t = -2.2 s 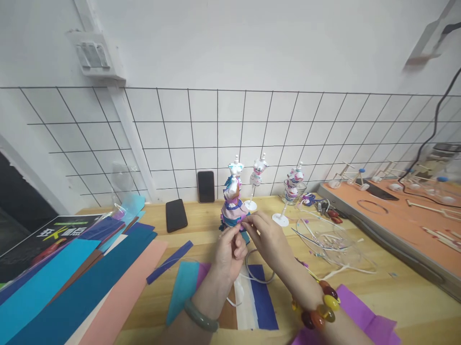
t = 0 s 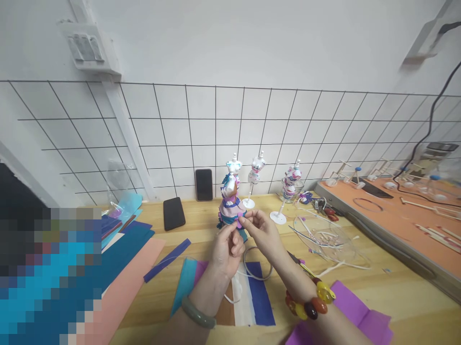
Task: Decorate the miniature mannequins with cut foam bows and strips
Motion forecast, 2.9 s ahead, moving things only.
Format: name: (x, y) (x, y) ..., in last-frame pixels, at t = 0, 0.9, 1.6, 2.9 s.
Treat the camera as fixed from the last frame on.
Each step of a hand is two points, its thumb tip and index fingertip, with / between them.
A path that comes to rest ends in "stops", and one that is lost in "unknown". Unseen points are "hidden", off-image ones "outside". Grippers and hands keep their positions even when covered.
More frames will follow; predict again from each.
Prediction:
left hand: (239, 222)/(233, 237) (238, 223)/(233, 239) (237, 223)/(232, 238) (234, 232)/(233, 233)
right hand: (240, 218)/(244, 218) (243, 216)/(246, 219) (244, 215)/(246, 220) (250, 210)/(253, 221)

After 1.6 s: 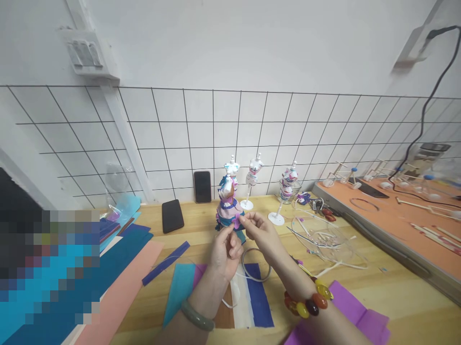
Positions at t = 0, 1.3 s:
left hand: (235, 224)/(230, 239) (232, 233)/(231, 234)

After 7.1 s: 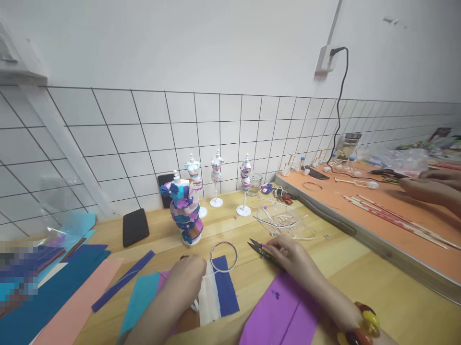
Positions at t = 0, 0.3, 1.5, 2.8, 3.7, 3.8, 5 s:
long white tape strip: (193, 308) (194, 309) (183, 292) (240, 297) (249, 294) stops
right hand: (270, 246)/(267, 250) (270, 246)/(268, 247) (245, 277)/(248, 282) (240, 289)/(236, 288) (247, 281)/(245, 283) (247, 280)/(247, 285) (247, 283)/(243, 281)

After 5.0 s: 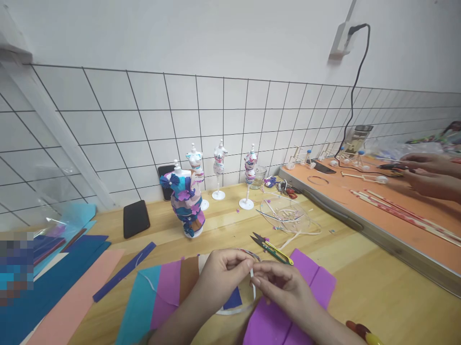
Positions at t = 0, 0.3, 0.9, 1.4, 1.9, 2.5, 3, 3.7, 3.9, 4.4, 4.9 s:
yellow and black thread snips: (272, 249) (272, 249) (267, 246) (271, 237) (277, 232) (261, 256) (260, 263) (261, 266) (259, 265) (258, 262) (254, 300)
long white tape strip: (254, 292) (253, 292) (242, 288) (241, 289) (241, 288) (242, 288) (244, 298) (244, 300) (241, 301) (232, 301) (221, 304)
left hand: (256, 262)/(263, 267) (252, 253)/(260, 260) (253, 259)/(248, 253) (250, 260)/(248, 252) (251, 260)/(248, 249) (252, 262)/(248, 247) (255, 271)/(258, 258) (253, 274)/(258, 258) (249, 274)/(256, 257) (238, 275)/(243, 242) (228, 282)/(236, 243)
right hand: (252, 279)/(247, 276) (252, 278)/(246, 272) (270, 249)/(265, 248) (277, 240)/(269, 234) (283, 230)/(278, 221) (266, 259)/(253, 252) (265, 266)/(249, 259) (263, 268)/(249, 261) (261, 269)/(248, 265) (260, 265)/(249, 259) (250, 276)/(243, 270)

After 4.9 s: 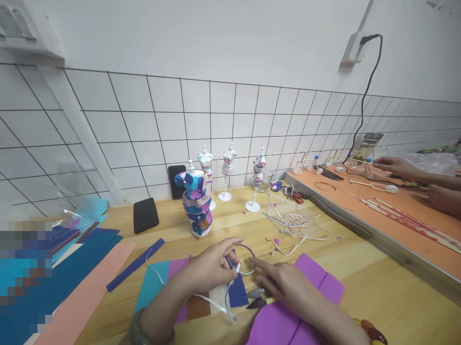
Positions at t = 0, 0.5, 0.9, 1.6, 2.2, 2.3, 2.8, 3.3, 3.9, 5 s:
long white tape strip: (228, 302) (241, 282) (233, 270) (232, 276) stops
left hand: (237, 280)/(244, 242) (225, 250)/(229, 227) (219, 244)/(227, 226) (207, 251)/(223, 224) (215, 246)/(231, 224) (215, 246)/(231, 225) (215, 244)/(229, 227) (193, 209)/(186, 203) (192, 199)/(181, 178) (194, 194)/(188, 178)
right hand: (258, 276)/(250, 270) (256, 271)/(265, 289) (258, 270)/(258, 279) (223, 229)/(216, 228) (225, 229)/(219, 224) (226, 229)/(219, 226) (225, 228)/(220, 231) (223, 216)/(224, 221) (201, 200)/(196, 197) (199, 201)/(194, 192)

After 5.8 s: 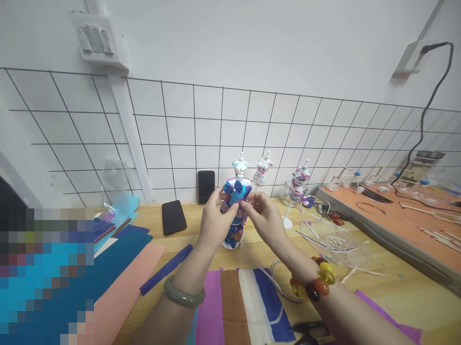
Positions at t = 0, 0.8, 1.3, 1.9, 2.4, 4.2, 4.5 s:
left hand: (239, 203)/(232, 184) (235, 202)/(229, 185) (235, 202)/(230, 186) (233, 202)/(229, 187) (232, 204)/(221, 184) (213, 194)/(213, 185) (233, 204)/(220, 185)
right hand: (242, 202)/(246, 200) (242, 200)/(243, 199) (239, 200)/(242, 200) (242, 199)/(240, 200) (304, 211)/(296, 211) (323, 227)/(322, 224) (323, 225)/(324, 227)

